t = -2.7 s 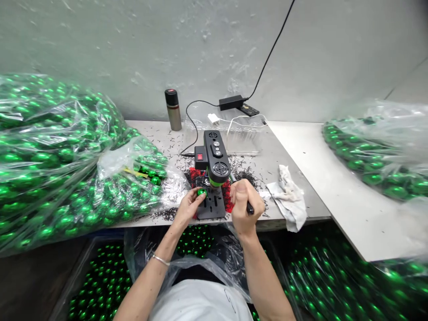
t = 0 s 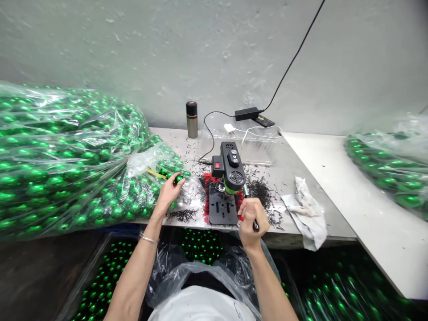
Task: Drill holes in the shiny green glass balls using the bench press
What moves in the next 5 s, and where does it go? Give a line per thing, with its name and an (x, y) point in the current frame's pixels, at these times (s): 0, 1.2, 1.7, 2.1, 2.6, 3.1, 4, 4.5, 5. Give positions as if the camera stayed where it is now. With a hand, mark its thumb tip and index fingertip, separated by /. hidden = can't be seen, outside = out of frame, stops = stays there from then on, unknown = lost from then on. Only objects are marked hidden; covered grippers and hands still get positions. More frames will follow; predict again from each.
shiny green ball: (179, 178) hidden hidden (246, 270) hidden hidden hidden hidden hidden
shiny green ball: (187, 175) (187, 175) (187, 175) (187, 175) (187, 175) (187, 175) (189, 177) (192, 192) (218, 201)
right hand: (249, 205)/(241, 217) (250, 199)/(246, 214) (251, 200)/(244, 213) (248, 199)/(243, 213) (238, 196)/(234, 205) (250, 201)/(241, 212) (248, 202)/(241, 213) (250, 200)/(244, 215) (249, 198)/(243, 209)

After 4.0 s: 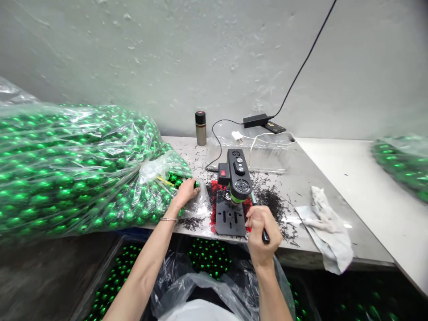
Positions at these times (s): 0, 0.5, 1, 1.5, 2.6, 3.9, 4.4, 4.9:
shiny green ball: (197, 185) (199, 200) (225, 210) (230, 213) (232, 215) hidden hidden hidden
shiny green ball: hidden hidden hidden hidden hidden (194, 186) (222, 205) (229, 211)
drill press lever with black grip: (264, 235) (268, 234) (268, 232) (267, 235) (257, 243) (264, 238) (271, 229) (272, 228)
left hand: (198, 188)/(198, 184) (205, 199)/(201, 190) (230, 215)/(227, 206) (233, 217)/(231, 207) (236, 217)/(233, 207) (198, 188)/(195, 182) (221, 203)/(222, 201) (231, 215)/(230, 206)
right hand: (255, 214)/(247, 226) (256, 211)/(251, 228) (255, 209)/(249, 221) (256, 212)/(249, 226) (255, 228)/(248, 236) (257, 217)/(248, 229) (260, 205)/(254, 219) (259, 203)/(257, 222)

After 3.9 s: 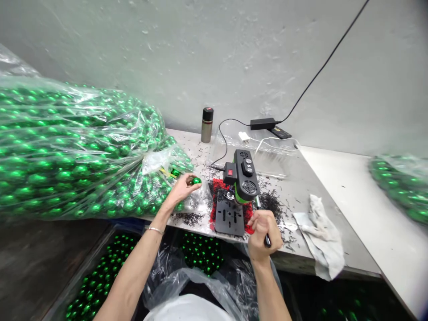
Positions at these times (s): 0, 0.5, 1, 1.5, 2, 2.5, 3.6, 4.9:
shiny green ball: (196, 182) (223, 204) (229, 210) (232, 211) (233, 213) (230, 210) stops
drill press lever with black grip: (266, 239) (276, 231) (278, 230) (275, 232) (275, 235) stops
left hand: (200, 184)/(197, 178) (223, 201)/(222, 200) (231, 214)/(230, 205) (233, 215)/(232, 206) (235, 217)/(233, 209) (231, 215)/(230, 207) stops
right hand: (261, 218)/(251, 229) (267, 207)/(259, 220) (266, 205)/(262, 223) (264, 209)/(259, 224) (263, 211)/(256, 222) stops

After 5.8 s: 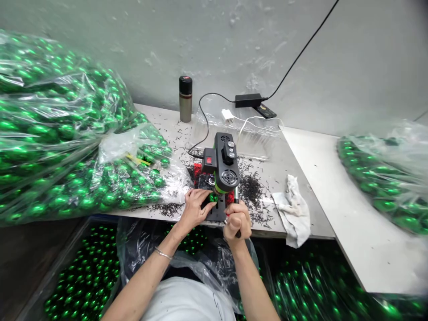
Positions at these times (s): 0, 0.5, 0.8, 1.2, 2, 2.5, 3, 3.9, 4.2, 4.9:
shiny green ball: (213, 198) (213, 197) (213, 198) (204, 245) hidden hidden hidden hidden hidden hidden
shiny green ball: hidden hidden hidden hidden (172, 161) (172, 171) (205, 193) (213, 199) (213, 199) (206, 214)
drill press lever with black grip: (237, 231) (236, 230) (242, 232) (248, 229) (245, 228) (246, 229) (248, 229) (236, 230) (236, 230) (255, 226)
left hand: (213, 201)/(213, 193) (213, 201)/(213, 194) (213, 201)/(212, 193) (202, 223)/(200, 204) (174, 166)/(174, 161) (176, 171)/(176, 166) (208, 197)/(207, 188) (215, 203)/(213, 193) (214, 202)/(213, 193) (207, 221)/(208, 207)
right hand: (234, 218)/(227, 223) (234, 218)/(225, 222) (238, 212)/(230, 221) (243, 206)/(234, 221) (240, 207)/(231, 220) (241, 206)/(231, 218) (241, 206)/(233, 221) (234, 217)/(226, 223) (235, 220)/(224, 223) (246, 200)/(237, 215)

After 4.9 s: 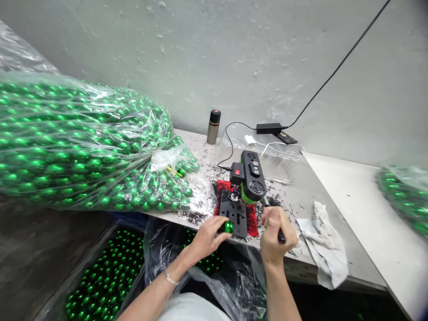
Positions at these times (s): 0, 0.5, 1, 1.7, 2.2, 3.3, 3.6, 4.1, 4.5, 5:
shiny green ball: hidden hidden hidden (207, 191) (228, 207) (235, 213) (236, 213) (219, 253) hidden hidden
shiny green ball: hidden hidden hidden hidden (204, 192) (204, 192) (204, 192) (204, 192) (206, 191) (224, 203)
drill press lever with black grip: (280, 235) (272, 239) (271, 240) (270, 240) (270, 240) (260, 244) (260, 243) (273, 239) (270, 240) (284, 230)
left hand: (229, 234)/(231, 220) (188, 180)/(189, 178) (196, 177)/(196, 174) (208, 188)/(208, 185) (232, 210)/(230, 204) (237, 217)/(236, 208) (237, 216)/(236, 207) (209, 206)/(210, 197) (211, 192)/(209, 188) (226, 202)/(225, 198)
right hand: (272, 211)/(263, 224) (266, 217)/(259, 232) (265, 219)/(256, 229) (265, 219)/(255, 229) (264, 219)/(255, 230) (260, 232)/(249, 235) (259, 228)/(250, 235) (268, 216)/(257, 227) (265, 219)/(255, 229) (275, 207)/(264, 222)

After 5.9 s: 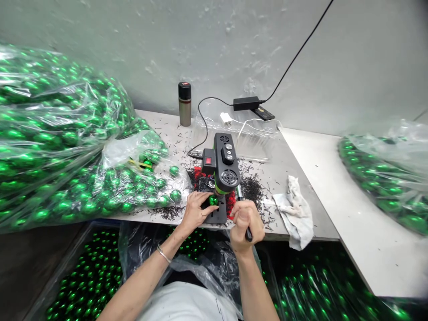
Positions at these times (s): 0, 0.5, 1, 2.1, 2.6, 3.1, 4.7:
drill press lever with black grip: (248, 234) (238, 234) (233, 232) (251, 198) hidden hidden hidden
large clear plastic bag of green balls: (68, 141) (68, 141) (68, 141) (68, 141) (75, 149) (74, 148) (68, 159)
left hand: (217, 204)/(214, 195) (218, 205)/(215, 195) (218, 205)/(215, 195) (109, 227)/(127, 221) (56, 208)/(30, 219) (71, 182)/(49, 194) (74, 140)/(71, 129)
right hand: (240, 211)/(234, 225) (237, 222)/(226, 226) (232, 220)/(224, 225) unknown

